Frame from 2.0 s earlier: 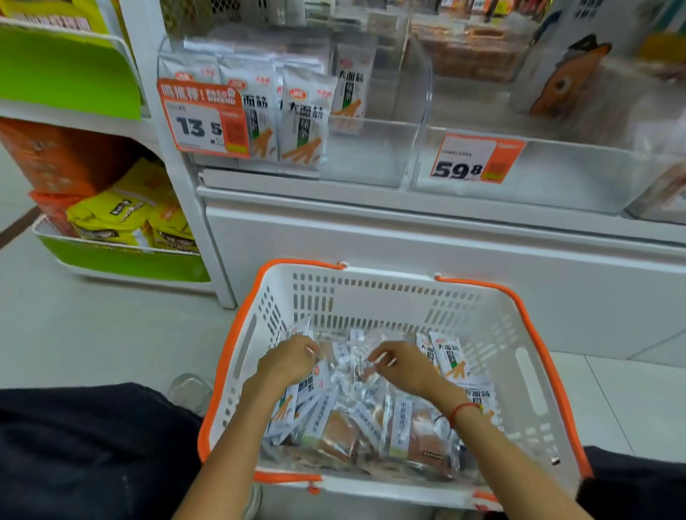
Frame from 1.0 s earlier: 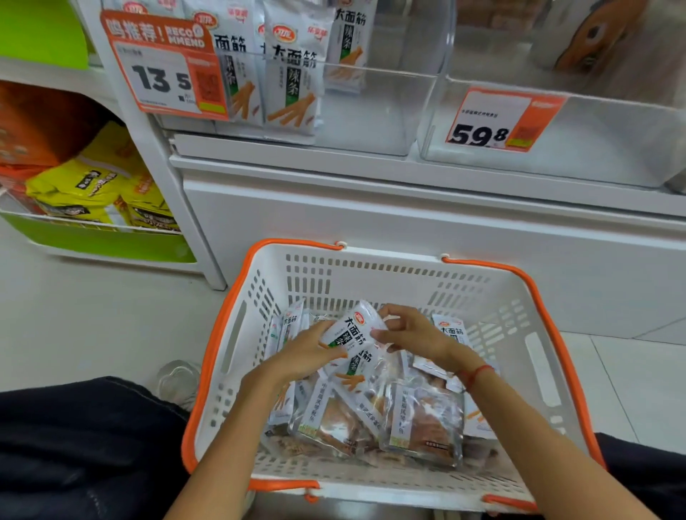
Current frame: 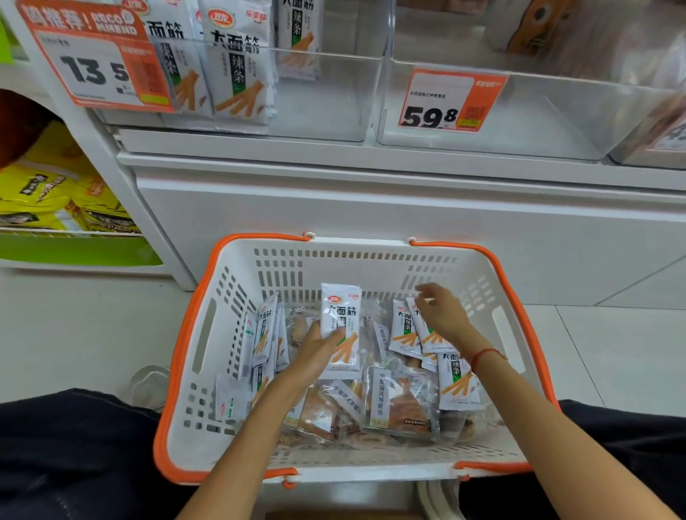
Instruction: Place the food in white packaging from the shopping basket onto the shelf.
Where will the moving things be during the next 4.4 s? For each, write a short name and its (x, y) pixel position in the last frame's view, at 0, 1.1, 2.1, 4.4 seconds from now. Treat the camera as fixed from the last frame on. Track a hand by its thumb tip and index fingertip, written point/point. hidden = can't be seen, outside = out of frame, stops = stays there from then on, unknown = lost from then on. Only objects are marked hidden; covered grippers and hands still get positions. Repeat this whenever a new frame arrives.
white snack packet: (429, 330) (339, 304) outside (302, 22)
left hand: (343, 324)/(328, 313) (318, 313)/(324, 319) (310, 71)/(294, 18) outside/(277, 28)
right hand: (416, 295)/(415, 287) (343, 301)/(352, 292) (317, 85)/(295, 12) (310, 69)/(306, 67)

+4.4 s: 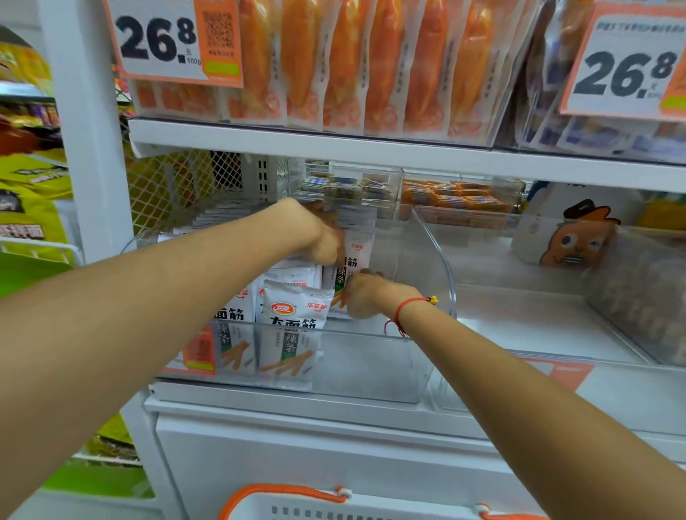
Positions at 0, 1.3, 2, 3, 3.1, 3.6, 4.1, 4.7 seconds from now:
white snack packet: (352, 268) (345, 286) stops
left hand: (323, 249)/(328, 269) outside outside outside outside outside outside outside
right hand: (356, 301)/(352, 293) outside outside outside outside outside outside outside

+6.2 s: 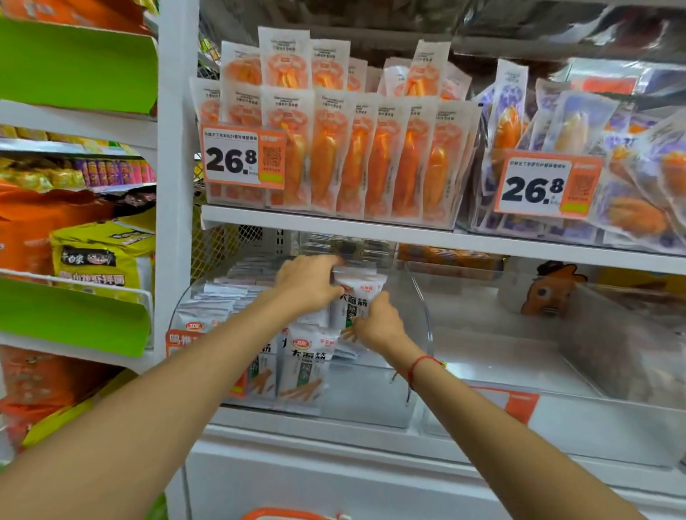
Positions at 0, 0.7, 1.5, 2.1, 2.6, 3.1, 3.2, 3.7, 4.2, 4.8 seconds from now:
white snack packet: (357, 306) (346, 321) (351, 320) (350, 322) (345, 332) stops
left hand: (348, 283)/(343, 259) (334, 282)/(331, 282) (344, 313)/(345, 290) (343, 311)/(342, 298) (321, 329)/(339, 318) outside outside outside outside outside
right hand: (360, 320)/(372, 301) (345, 330)/(364, 313) (368, 348)/(349, 351) (364, 352)/(354, 347) (362, 366)/(357, 370) outside outside outside outside outside

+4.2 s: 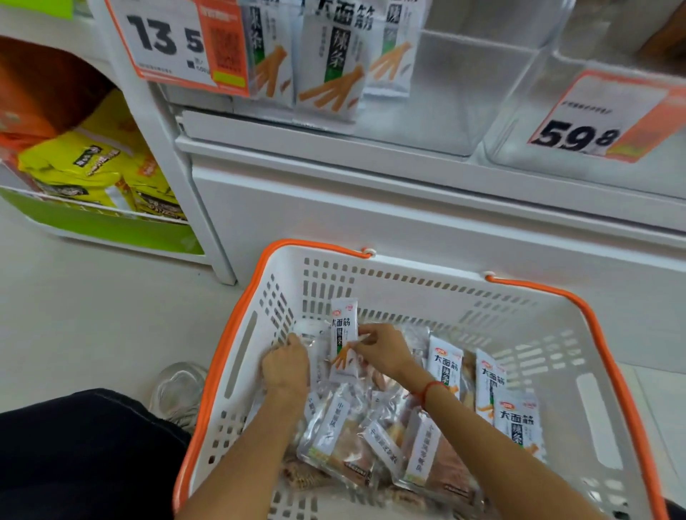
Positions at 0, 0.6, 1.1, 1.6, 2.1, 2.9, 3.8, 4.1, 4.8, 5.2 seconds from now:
white snack packet: (343, 338) (381, 335) (390, 334) (382, 337) (350, 338) (352, 342) hidden hidden hidden hidden
white snack packet: (309, 348) (357, 367) (352, 334) (354, 327) hidden hidden hidden hidden hidden hidden
white snack packet: (444, 367) (444, 367) (444, 367) (444, 367) (446, 379) (406, 329) (411, 202) outside (418, 2) (396, 26)
left hand: (290, 358)/(288, 337) (363, 330)/(382, 344) (363, 337)/(372, 342) (364, 341)/(375, 347) (351, 332)/(358, 333) (352, 342)/(350, 334) (413, 199)/(419, 181) outside outside outside
right hand: (352, 342)/(344, 334) (402, 337)/(390, 337) (408, 338)/(398, 345) (400, 348)/(395, 344) (447, 338)/(441, 342) (420, 343)/(404, 342) (429, 211)/(433, 175) outside (427, 26)/outside (411, 45)/(426, 19)

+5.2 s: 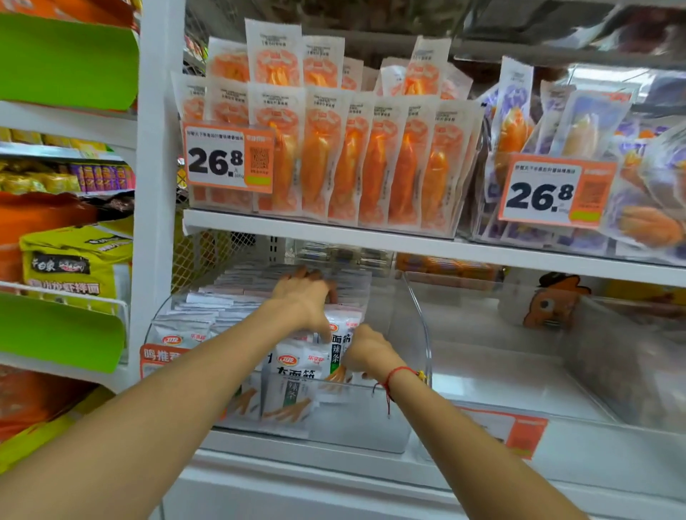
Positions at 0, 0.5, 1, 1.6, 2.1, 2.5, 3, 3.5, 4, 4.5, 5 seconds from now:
white snack packet: (340, 343) (341, 346) (343, 351) (339, 360) stops
left hand: (333, 338)/(335, 297) (333, 322)/(343, 322) (321, 327)/(349, 322) (312, 492)/(323, 457) outside outside outside outside outside outside outside
right hand: (349, 358)/(360, 336) (342, 363)/(340, 357) (356, 370)/(343, 356) outside outside outside outside outside outside outside outside

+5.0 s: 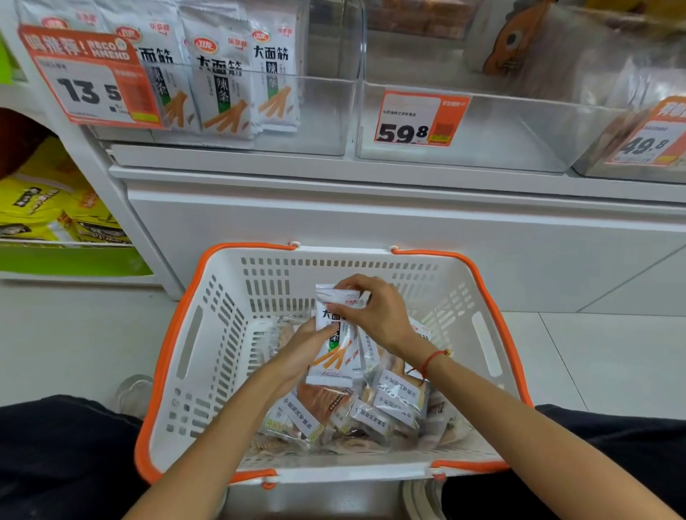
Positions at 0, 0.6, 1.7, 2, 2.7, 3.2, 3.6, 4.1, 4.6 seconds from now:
white snack packet: (336, 338) (312, 325) hidden hidden hidden hidden hidden hidden hidden
white snack packet: (418, 335) (403, 349) (307, 294) (307, 208) outside (272, 66) (273, 73) (271, 75) (273, 81)
left hand: (344, 320)/(340, 314) (305, 321)/(319, 324) (303, 287)/(317, 290) (304, 207)/(314, 194) outside (284, 13)/outside (230, 24)/outside (256, 28)/outside (254, 40)/outside
right hand: (331, 302)/(337, 288) (409, 357)/(403, 344) (308, 294)/(332, 275) (312, 220)/(303, 205) outside (272, 85)/(291, 78) (280, 92)/(295, 79) (288, 68)/(279, 12) (291, 76)/(310, 31)

